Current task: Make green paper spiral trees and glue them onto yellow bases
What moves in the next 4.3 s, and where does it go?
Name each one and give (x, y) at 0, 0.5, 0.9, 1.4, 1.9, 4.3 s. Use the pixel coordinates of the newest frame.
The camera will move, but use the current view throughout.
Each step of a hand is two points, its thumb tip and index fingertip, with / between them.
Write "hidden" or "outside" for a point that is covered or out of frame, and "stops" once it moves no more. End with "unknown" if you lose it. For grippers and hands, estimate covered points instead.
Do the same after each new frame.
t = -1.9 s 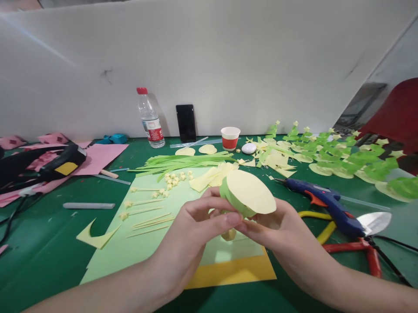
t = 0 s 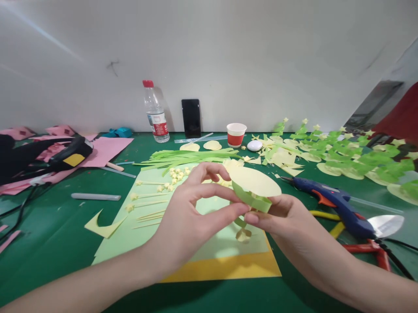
green paper spiral tree with yellow base: (251, 197) (246, 198) (247, 196) (260, 177) (246, 187) (218, 210)
yellow paper circle: (213, 145) (213, 145) (213, 145) (213, 145) (213, 145) (216, 134)
left hand: (247, 205)/(249, 215) (244, 201)/(243, 210) (237, 193)/(235, 206) (215, 173)/(215, 192) (227, 184)/(229, 196) (224, 222)/(232, 223)
right hand: (236, 221)/(236, 210) (238, 228)/(240, 216) (240, 226)/(241, 211) (248, 201)/(250, 191) (236, 207)/(238, 196) (214, 134)/(217, 132)

